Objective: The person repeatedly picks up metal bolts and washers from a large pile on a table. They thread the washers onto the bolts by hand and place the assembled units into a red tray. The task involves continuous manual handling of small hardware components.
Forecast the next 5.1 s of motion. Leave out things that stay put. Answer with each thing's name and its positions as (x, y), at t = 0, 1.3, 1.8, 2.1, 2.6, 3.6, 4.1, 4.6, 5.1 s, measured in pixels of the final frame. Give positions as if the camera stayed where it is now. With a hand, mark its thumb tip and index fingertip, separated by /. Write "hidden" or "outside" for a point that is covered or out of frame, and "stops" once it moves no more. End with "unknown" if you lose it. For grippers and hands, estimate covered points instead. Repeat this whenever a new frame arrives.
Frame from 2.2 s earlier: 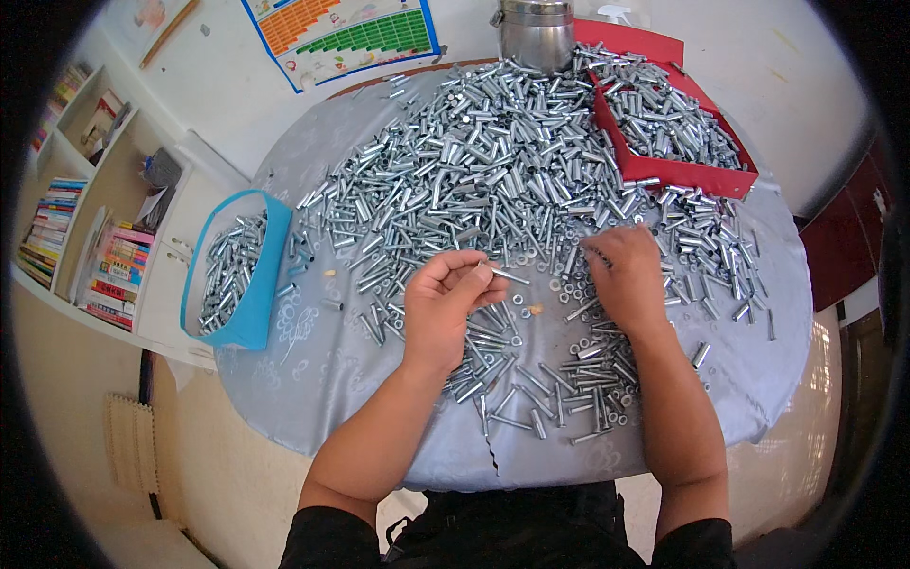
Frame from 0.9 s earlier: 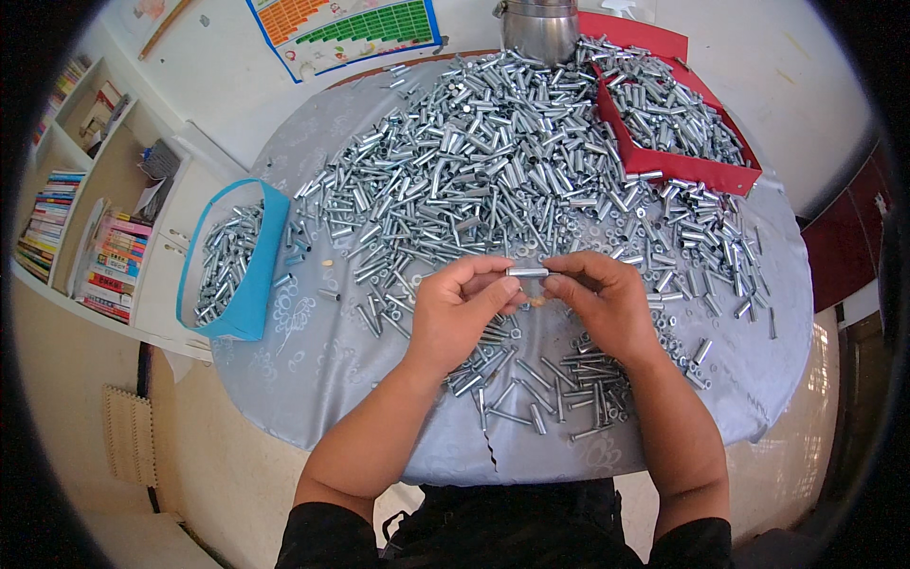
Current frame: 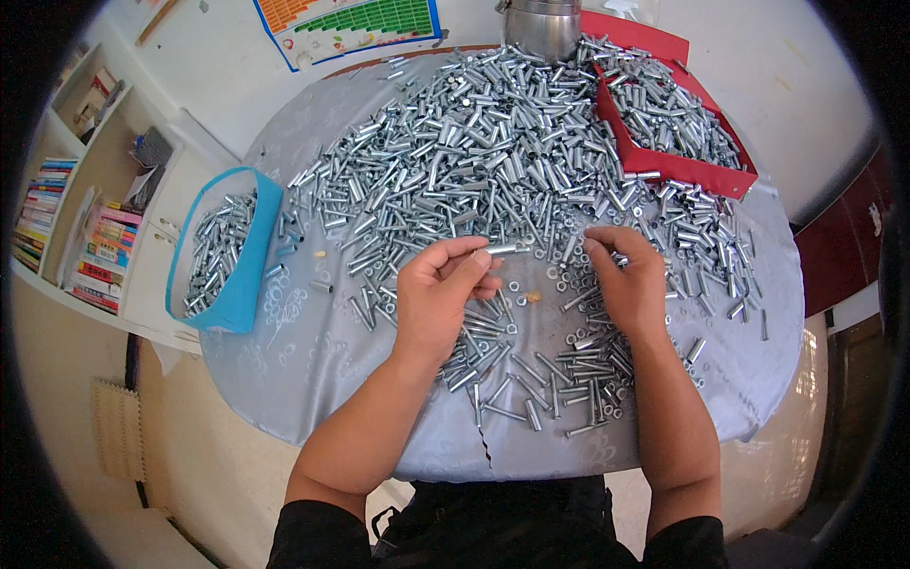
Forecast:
silver bolt: (505, 249) (518, 259) (526, 271) (495, 236) (492, 232) (498, 237) (503, 239) (518, 257) (527, 265)
silver metal sleeve: (500, 249) (517, 259) (526, 271) (491, 237) (488, 232) (496, 237) (499, 241) (517, 257) (525, 265)
left hand: (481, 255)/(486, 244) (500, 268)/(503, 253) (509, 277)/(515, 260) (474, 249)/(478, 235) (470, 244)/(473, 231) (478, 248)/(480, 235) (483, 252)/(484, 239) (500, 267)/(500, 251) (503, 271)/(508, 256)
right hand: (592, 248)/(594, 237) (559, 263)/(562, 258) (546, 277)/(551, 251) (574, 247)/(575, 235) (539, 275)/(527, 252) (532, 284)/(523, 268) (531, 281)/(529, 267) (549, 262)/(549, 254) (549, 279)/(548, 258)

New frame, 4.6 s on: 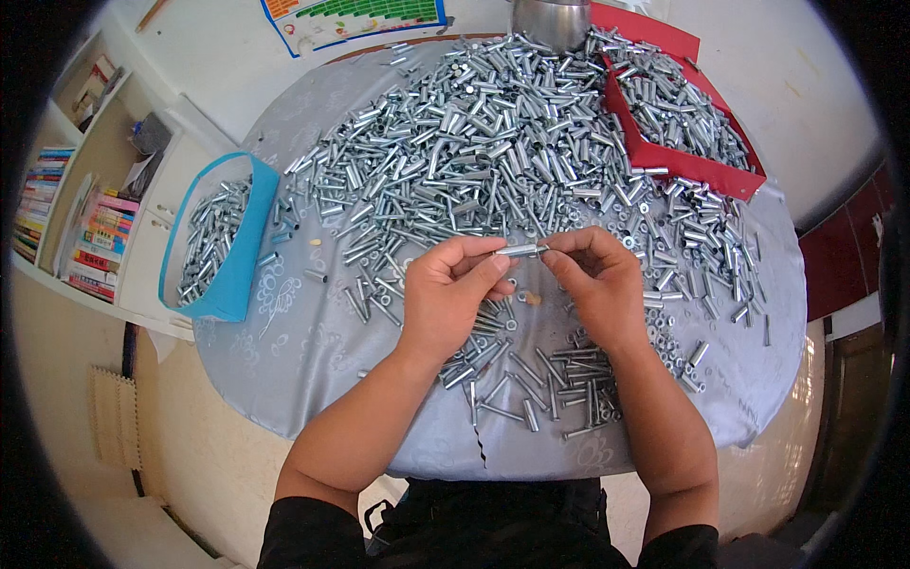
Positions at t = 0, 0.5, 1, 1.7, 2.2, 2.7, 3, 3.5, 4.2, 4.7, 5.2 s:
silver bolt: (520, 250) (529, 259) (527, 255) (507, 237) (514, 246) (517, 248) (522, 254) (531, 264) stops
silver metal sleeve: (519, 250) (528, 259) (524, 255) (504, 237) (511, 246) (514, 248) (520, 254) (529, 264) stops
flat metal washer: (542, 249) (549, 260) (545, 255) (524, 236) (533, 244) (534, 248) (542, 252) (551, 264) stops
right hand: (552, 257)/(553, 249) (552, 275)/(551, 253) (574, 293)/(573, 280) (548, 278)/(544, 263) (559, 286)/(556, 269) (563, 267)/(561, 252) (559, 268)/(556, 249) (561, 271)/(560, 272) (555, 274)/(555, 263) (557, 276)/(557, 276) (556, 272)/(553, 265)

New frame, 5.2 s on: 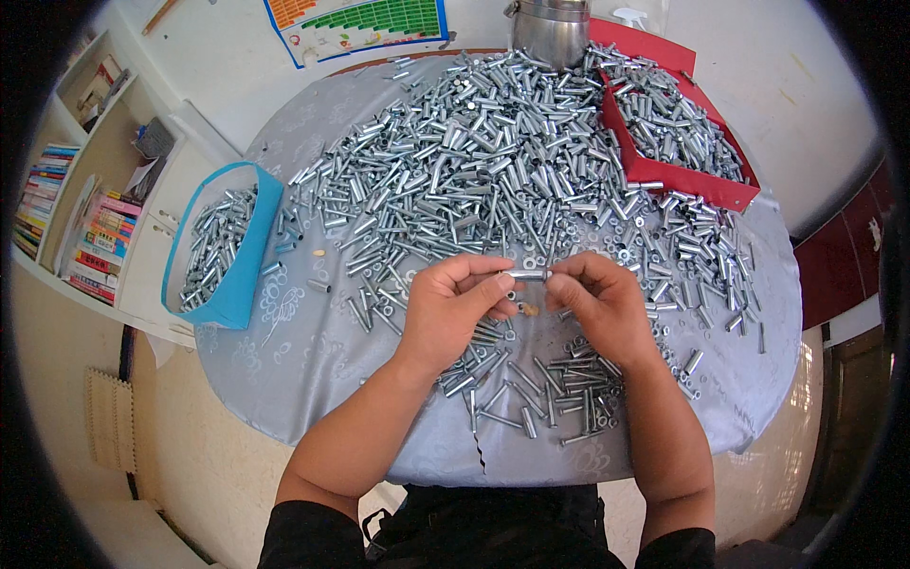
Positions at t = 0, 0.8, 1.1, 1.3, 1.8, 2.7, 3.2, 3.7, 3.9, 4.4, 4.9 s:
silver bolt: hidden hidden hidden hidden hidden hidden hidden (522, 301) (520, 280) stops
silver metal sleeve: hidden hidden hidden hidden hidden hidden hidden hidden (577, 272) (544, 287) (541, 280)
left hand: (505, 279)/(511, 264) (505, 279)/(512, 266) (502, 279)/(508, 266) (507, 282)/(512, 269) (470, 254)/(473, 237) (504, 312)/(493, 274) (510, 320)/(506, 283) (509, 293)/(507, 280) (496, 276)/(494, 262) (501, 279)/(499, 263) (513, 289)/(519, 274)
right hand: (553, 283)/(551, 277) (556, 280)/(549, 275) (554, 283)/(550, 269) (554, 280)/(547, 268) (641, 226)/(619, 217) (655, 219)/(637, 222) (661, 220)/(647, 223) (633, 280)/(633, 261) (591, 287)/(590, 268) (565, 301)/(561, 283) (562, 292)/(561, 274)

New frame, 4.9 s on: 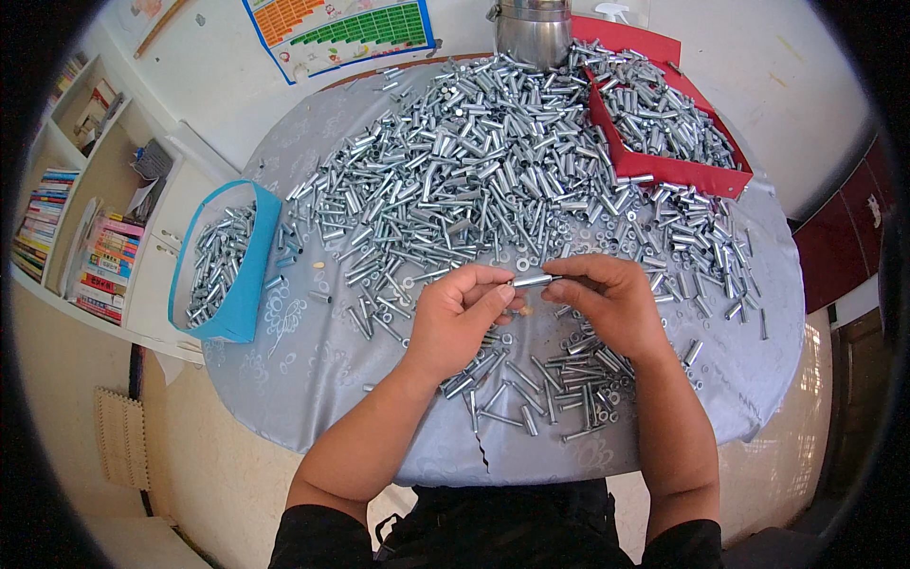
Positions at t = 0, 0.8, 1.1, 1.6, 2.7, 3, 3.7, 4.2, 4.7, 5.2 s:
silver bolt: (518, 282) (504, 261) (506, 259) (506, 257) (503, 256) (506, 258) (519, 272) (523, 281) (514, 265) (506, 258)
silver metal sleeve: (533, 280) (501, 263) (504, 261) (502, 258) (500, 256) (503, 259) (517, 272) (523, 281) (511, 265) (503, 260)
left hand: (507, 291)/(512, 275) (484, 274)/(486, 258) (484, 274)/(488, 259) (484, 269)/(487, 257) (483, 271)/(485, 255) (485, 272)/(486, 258) (499, 282)/(502, 269) (504, 288)/(507, 273) (493, 278)/(496, 264) (487, 274)/(488, 259)
right hand: (555, 291)/(553, 273) (589, 273)/(588, 262) (589, 275)/(590, 266) (560, 271)/(554, 253) (546, 283)/(542, 273) (546, 284)/(543, 271) (547, 280)/(548, 269) (545, 282)/(546, 255) (570, 264)/(571, 250) (569, 269)/(571, 259)

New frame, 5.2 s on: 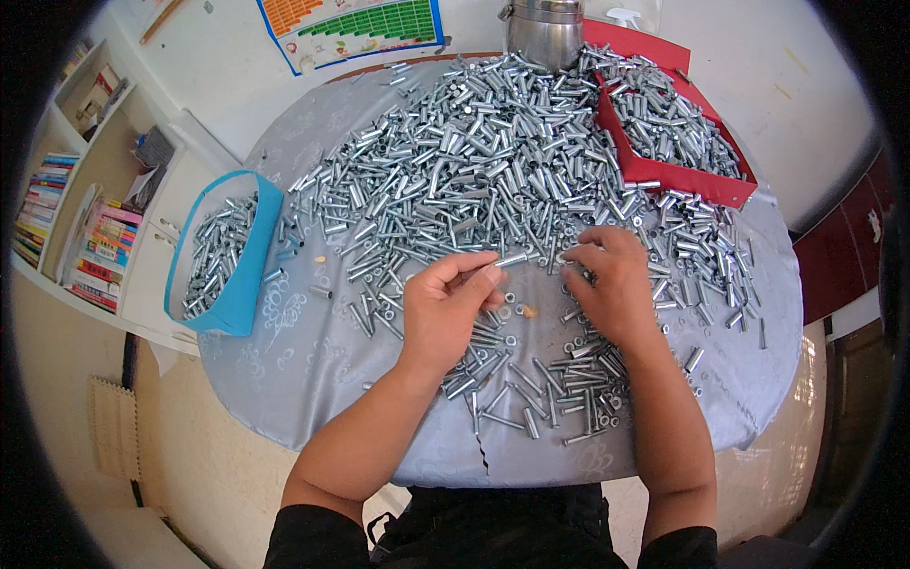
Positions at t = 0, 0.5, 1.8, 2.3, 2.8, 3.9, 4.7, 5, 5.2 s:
silver bolt: (513, 259) (514, 260) (528, 274) (517, 263) hidden hidden (519, 265) stops
silver metal sleeve: (510, 260) (511, 260) (525, 274) (514, 263) hidden hidden (516, 265) stops
flat metal washer: hidden hidden (558, 267) (532, 260) hidden hidden (534, 262) stops
right hand: (574, 272)/(577, 262) (552, 270)/(550, 260) (569, 268)/(566, 264) (595, 271)/(596, 263) (584, 263)/(589, 258) (582, 266)/(583, 254) (567, 279)/(571, 268) (569, 276)/(571, 264) (568, 266)/(567, 248)

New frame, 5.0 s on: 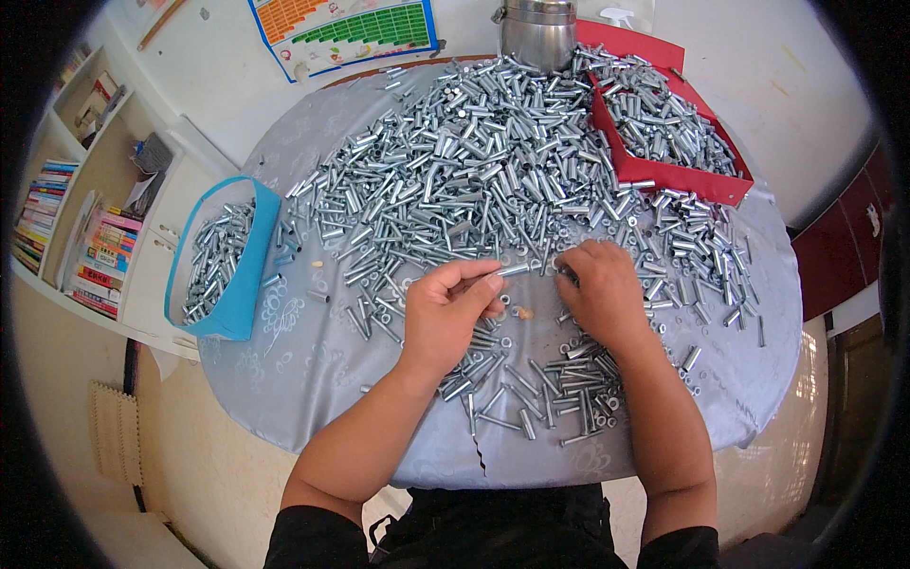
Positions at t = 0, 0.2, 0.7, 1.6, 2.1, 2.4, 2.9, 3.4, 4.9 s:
small hex nut: hidden (558, 248) (540, 271) (549, 274) (547, 275) (548, 275) (552, 276) (548, 279) hidden
right hand: (564, 277)/(567, 265) (563, 267)/(562, 250) (549, 277)/(541, 267) (550, 280)/(548, 280) (555, 273)/(547, 271) (555, 272)/(547, 272) (554, 276)/(550, 272) (549, 289)/(548, 281) (632, 219)/(605, 218)

